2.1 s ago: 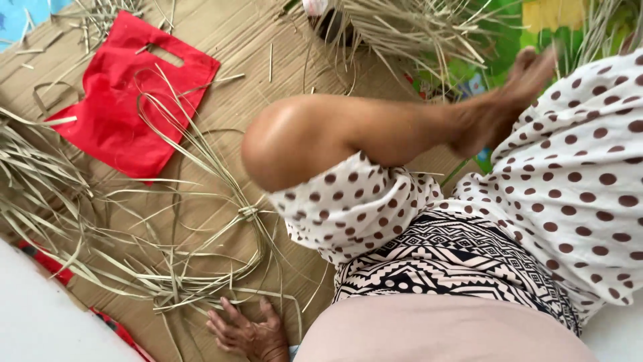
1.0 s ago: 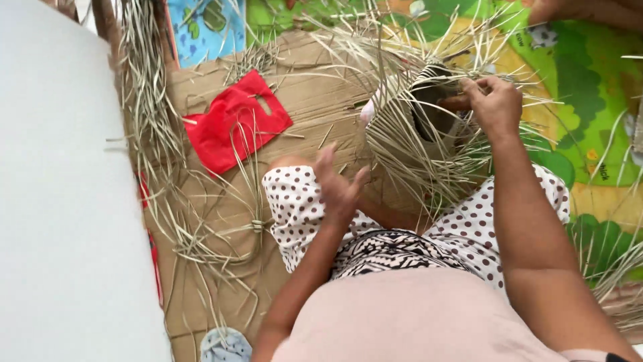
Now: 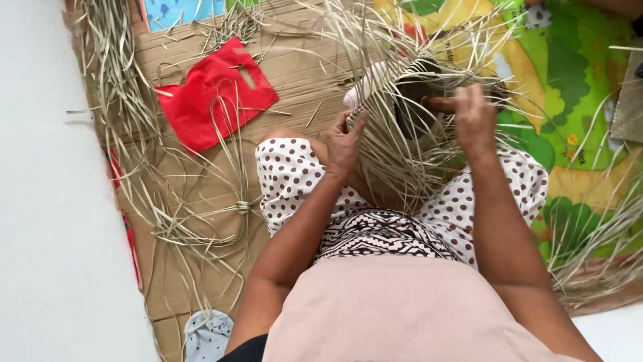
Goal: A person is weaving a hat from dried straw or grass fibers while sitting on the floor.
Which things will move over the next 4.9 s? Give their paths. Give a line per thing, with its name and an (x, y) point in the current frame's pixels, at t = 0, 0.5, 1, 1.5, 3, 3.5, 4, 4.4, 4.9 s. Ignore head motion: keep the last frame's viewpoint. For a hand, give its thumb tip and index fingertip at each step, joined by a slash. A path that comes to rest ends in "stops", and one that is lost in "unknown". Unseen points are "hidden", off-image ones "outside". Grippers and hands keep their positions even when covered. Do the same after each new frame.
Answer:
partly woven straw hat: (412, 119) (406, 122) (400, 125) (397, 127) (408, 119) (399, 124) stops
left hand: (366, 116)/(362, 117) (350, 128)/(355, 130) (313, 156)/(313, 158) (347, 129)/(342, 123) (348, 120)/(353, 118) stops
right hand: (459, 92)/(458, 100) (366, 120)/(366, 116) (393, 100)/(390, 93) (369, 106)/(372, 103) (514, 27)/(523, 16) (378, 116)/(395, 105) (378, 124)/(395, 110) (382, 132)/(400, 107) (383, 131)/(388, 94)

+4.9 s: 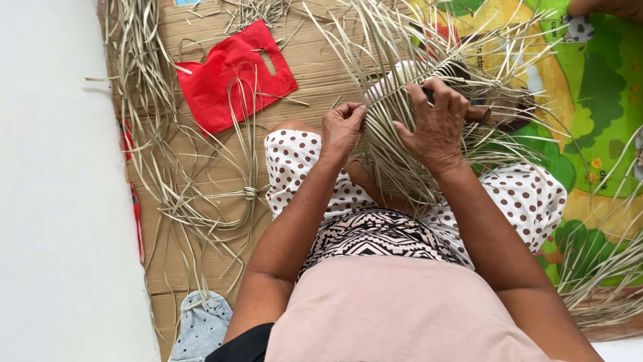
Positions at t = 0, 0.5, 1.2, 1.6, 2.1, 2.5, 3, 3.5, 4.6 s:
partly woven straw hat: (414, 119) (418, 115) (420, 113) (420, 118) (429, 114) stops
left hand: (365, 108)/(368, 104) (367, 109)/(371, 106) (364, 113)/(370, 108) (369, 112)/(366, 105) (371, 110)/(369, 113) (371, 108)/(371, 110) (375, 116)/(373, 105) (379, 105)/(376, 113) (378, 101)/(378, 105)
right hand: (398, 122)/(408, 83) (376, 108)/(370, 104) (378, 120)/(371, 121) (358, 84)/(359, 83) (380, 130)/(375, 127) (367, 87)/(368, 80) (380, 119)/(376, 113) (369, 81)/(369, 71) (380, 89)/(379, 85)

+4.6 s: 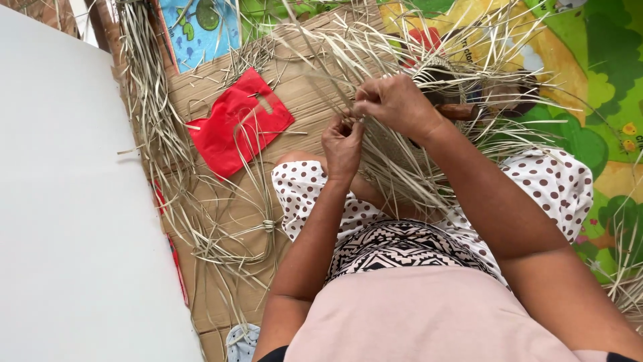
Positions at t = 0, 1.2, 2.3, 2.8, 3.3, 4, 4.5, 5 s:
partly woven straw hat: (412, 123) (420, 125) (416, 121) (414, 123) (419, 122) (421, 121) (413, 123) (404, 112)
left hand: (361, 117)/(363, 121) (367, 119)/(367, 115) (365, 98)/(366, 116) (370, 103)/(368, 118) (367, 113)/(366, 126) (361, 110)/(360, 115) (351, 114)/(352, 123) (391, 151)/(362, 146)
right hand: (360, 107)/(359, 103) (379, 102)/(384, 95) (380, 128)/(377, 125) (379, 124)/(380, 122) (416, 177)/(417, 167) (503, 241)/(497, 244) outside/(633, 244) (433, 120)/(448, 113)

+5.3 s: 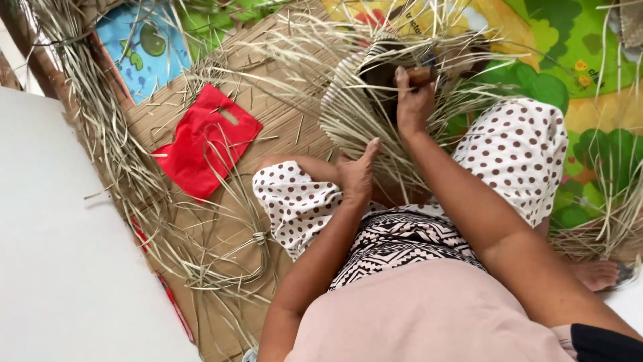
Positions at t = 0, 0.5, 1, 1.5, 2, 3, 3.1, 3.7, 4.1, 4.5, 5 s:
partly woven straw hat: (380, 103) (385, 99) (378, 99) (375, 103) (367, 100) (370, 102) (369, 102) (394, 89) (393, 90) (384, 92) (385, 110)
left hand: (387, 141)/(365, 140) (400, 150)/(369, 161) (333, 169)/(365, 155) (377, 161)/(360, 154) (352, 55)/(339, 50) (399, 38)/(372, 17) (390, 48)/(372, 29) (398, 45)/(392, 27) (410, 26)/outside (307, 162)/(297, 159) (349, 125)/(345, 125)
right hand: (398, 69)/(404, 78) (403, 73)/(407, 79) (410, 72)/(407, 86) (452, 92)/(450, 69) (439, 58)/(434, 51) (418, 66)/(420, 77) (422, 64)/(425, 73) (446, 79)/(457, 61) (444, 83)/(450, 60) (499, 106)/(498, 91) (377, 134)/(389, 116)

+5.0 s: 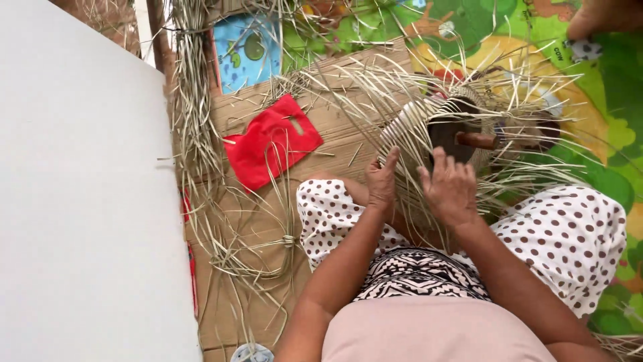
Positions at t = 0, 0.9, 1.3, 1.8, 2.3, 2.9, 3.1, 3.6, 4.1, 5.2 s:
partly woven straw hat: (442, 146) (428, 127) (438, 126) (445, 131) (443, 134) (448, 130) (446, 130) (450, 127) (462, 123) (437, 134)
dark wooden hat mold with handle: (455, 135) (437, 118) (446, 115) (457, 116) stops
left hand: (398, 152)/(394, 150) (414, 168)/(397, 161) (392, 141)/(381, 140) (423, 108)/(411, 110) (420, 113)/(410, 108) (420, 114)/(409, 108) (421, 113)/(414, 107) (420, 110)/(414, 109) (368, 137)/(378, 140) (363, 149)/(368, 144)
right hand: (421, 167)/(436, 153) (452, 114)/(449, 125) (474, 129)/(485, 112) (432, 103)/(428, 98) (446, 104)/(452, 105) (437, 103)/(430, 107) (430, 102)/(427, 103) (423, 107)/(425, 103) (364, 176)/(357, 180) (436, 152)/(426, 118)

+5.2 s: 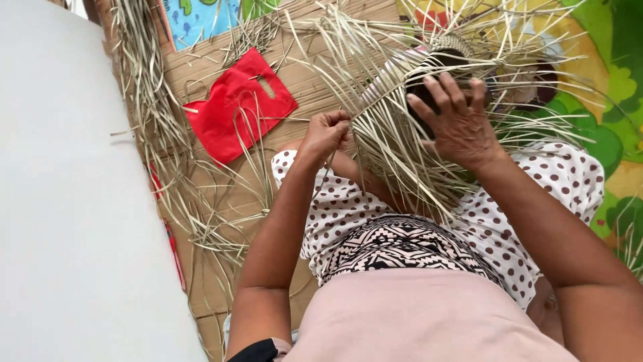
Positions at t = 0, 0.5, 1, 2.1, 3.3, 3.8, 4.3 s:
left hand: (346, 125)/(351, 120) (346, 127)/(354, 125) (355, 120)/(358, 111) (348, 112)/(350, 109) (357, 110)/(358, 114) (358, 106)/(359, 109) (361, 103)/(358, 107)
right hand: (422, 131)/(412, 94) (353, 122)/(351, 116) (350, 111)/(349, 108) (359, 119)/(362, 121) (348, 95)/(340, 83) (366, 118)/(365, 117) (357, 105)/(365, 98)

